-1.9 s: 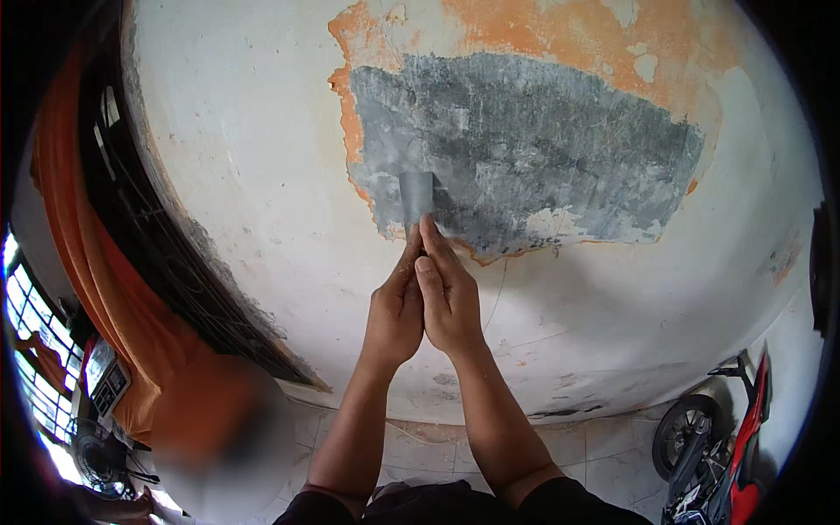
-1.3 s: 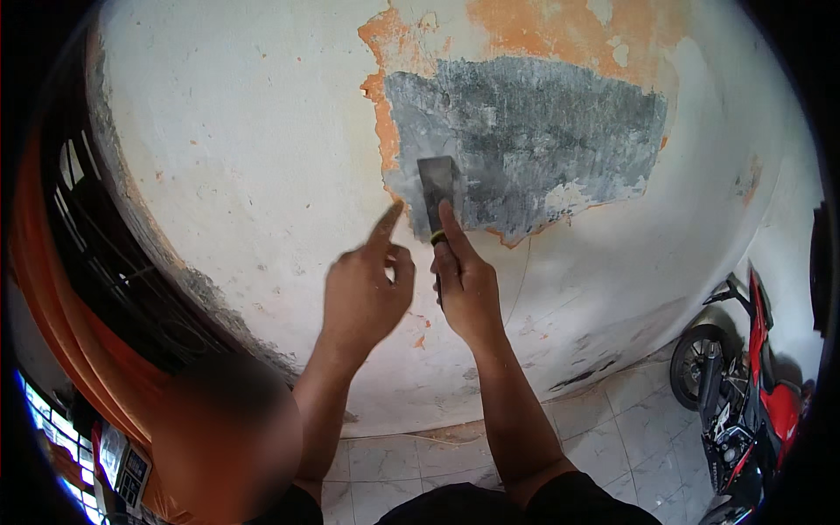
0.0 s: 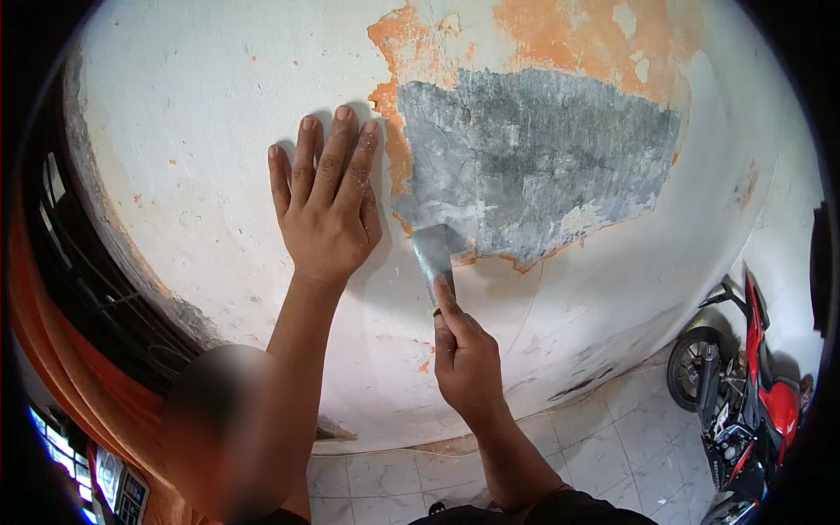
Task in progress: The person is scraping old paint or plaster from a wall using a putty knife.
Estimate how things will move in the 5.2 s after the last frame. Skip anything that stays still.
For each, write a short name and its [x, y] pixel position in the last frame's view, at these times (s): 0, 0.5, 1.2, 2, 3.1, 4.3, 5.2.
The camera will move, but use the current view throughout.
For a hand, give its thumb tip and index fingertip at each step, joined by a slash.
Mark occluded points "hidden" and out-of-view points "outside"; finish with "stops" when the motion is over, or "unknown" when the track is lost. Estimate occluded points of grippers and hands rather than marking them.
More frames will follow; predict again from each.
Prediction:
metal putty knife with black and yellow handle: [440, 286] [441, 282] [439, 311] [440, 314] [433, 282] [436, 322] [425, 298]
right hand: [440, 324]/[442, 282] [439, 324]/[444, 279] [438, 343]/[439, 305] [433, 346]/[437, 298] [432, 317]/[428, 280] [430, 348]/[431, 308] [417, 326]/[421, 280]

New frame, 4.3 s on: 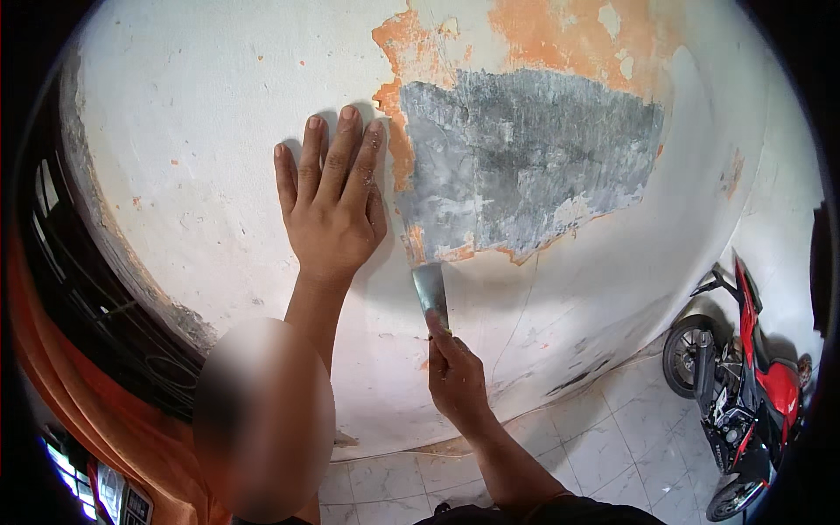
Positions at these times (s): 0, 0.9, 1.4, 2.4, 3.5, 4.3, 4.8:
metal putty knife with black and yellow handle: [434, 318] [423, 294] [426, 283] [419, 201] [408, 133] [426, 268] [420, 242]
left hand: [358, 169]/[375, 126] [359, 171]/[368, 129] [356, 167]/[341, 121] [370, 181]/[352, 133] [366, 182]/[352, 134] stops
right hand: [429, 344]/[428, 304] [416, 321]/[418, 276] [420, 313]/[421, 268] [418, 241]/[414, 190] [411, 181]/[405, 133] [422, 303]/[421, 256] [417, 285]/[416, 234]

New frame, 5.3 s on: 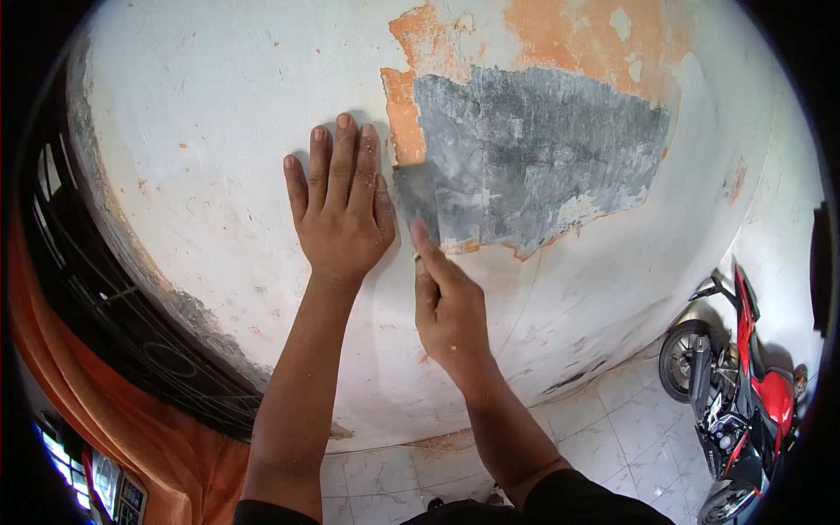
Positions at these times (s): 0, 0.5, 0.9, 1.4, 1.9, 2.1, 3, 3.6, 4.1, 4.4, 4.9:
metal putty knife with black and yellow handle: [424, 234] [412, 180] [435, 295] [435, 286] [432, 272] [429, 282] [426, 281] [430, 298] [428, 286] [417, 242] [414, 209]
left hand: [372, 175]/[365, 130] [368, 178]/[364, 132] [375, 177]/[366, 130] [376, 178]/[366, 131] [375, 176]/[365, 131] [372, 182]/[363, 137] [370, 216]/[367, 175] stops
right hand: [423, 273]/[422, 224] [410, 230]/[408, 174] [429, 322]/[429, 284] [429, 322]/[431, 282] [429, 309]/[429, 264] [425, 315]/[424, 272] [420, 316]/[421, 275] [426, 322]/[426, 284] [420, 315]/[422, 275] [413, 282]/[414, 232] [411, 263]/[414, 205]

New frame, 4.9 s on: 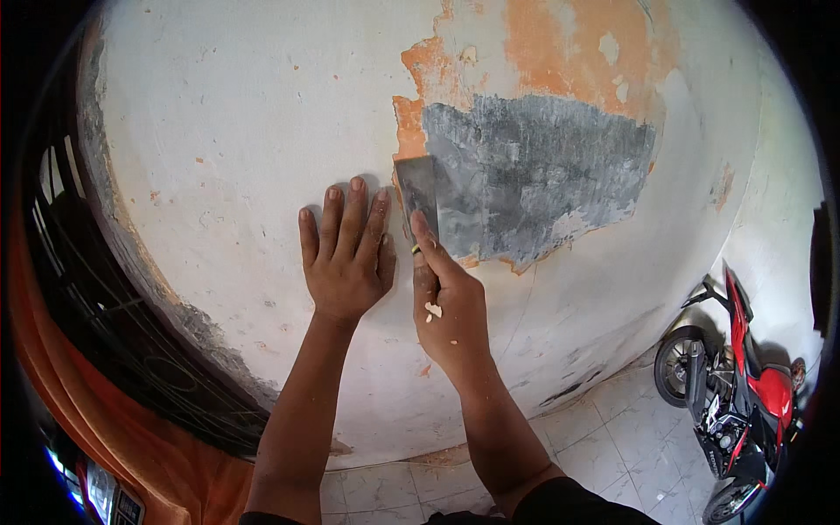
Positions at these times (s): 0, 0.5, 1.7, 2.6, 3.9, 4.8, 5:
metal putty knife with black and yellow handle: [421, 227] [418, 218] [421, 211] [426, 192] [422, 205] [417, 200] [444, 274]
right hand: [418, 278]/[421, 223] [416, 252]/[416, 197] [419, 245]/[416, 195] [424, 224]/[421, 176] [422, 234]/[418, 188] [421, 244]/[415, 192] [442, 300]/[436, 261]

